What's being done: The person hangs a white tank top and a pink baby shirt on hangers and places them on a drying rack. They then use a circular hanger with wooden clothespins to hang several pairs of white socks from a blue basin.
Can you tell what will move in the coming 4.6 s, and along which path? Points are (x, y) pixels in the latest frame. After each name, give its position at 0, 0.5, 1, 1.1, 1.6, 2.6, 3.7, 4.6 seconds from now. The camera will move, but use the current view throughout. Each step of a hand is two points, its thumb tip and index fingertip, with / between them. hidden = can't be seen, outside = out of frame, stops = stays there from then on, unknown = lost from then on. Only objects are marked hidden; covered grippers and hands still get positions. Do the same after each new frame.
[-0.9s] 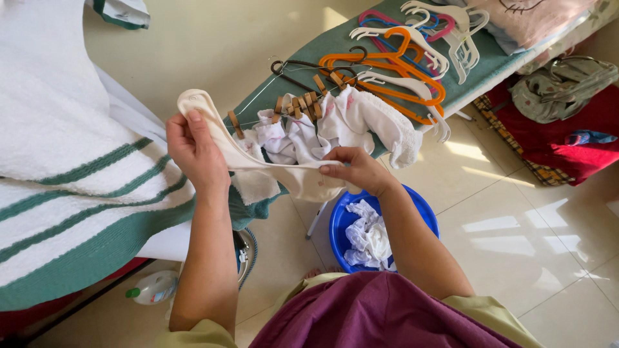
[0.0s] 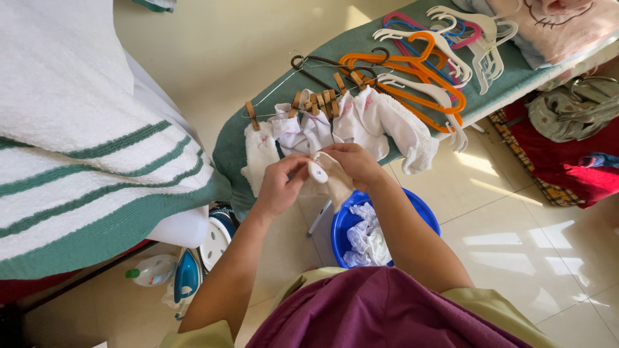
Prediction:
cream baby bib: (329, 179) (319, 172) (331, 183) (333, 174) (344, 173) (335, 167) (330, 169) (328, 175)
left hand: (312, 169)/(316, 164) (284, 149)/(289, 153) (320, 158)/(322, 159) (322, 158)/(322, 159) (343, 149)/(337, 151) (315, 135)/(316, 137) (315, 143)/(312, 138) (318, 145)/(318, 141)
right hand: (325, 147)/(316, 153) (327, 139)/(322, 141) (329, 140)/(327, 145) (339, 130)/(335, 135) (340, 126)/(326, 108) (327, 116)/(332, 117) (324, 137)/(322, 134) (322, 146)/(322, 139)

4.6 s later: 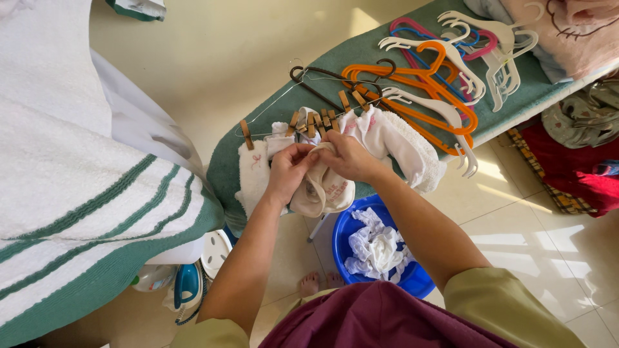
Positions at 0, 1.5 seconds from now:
right hand: (320, 156)/(321, 148) (312, 114)/(318, 113)

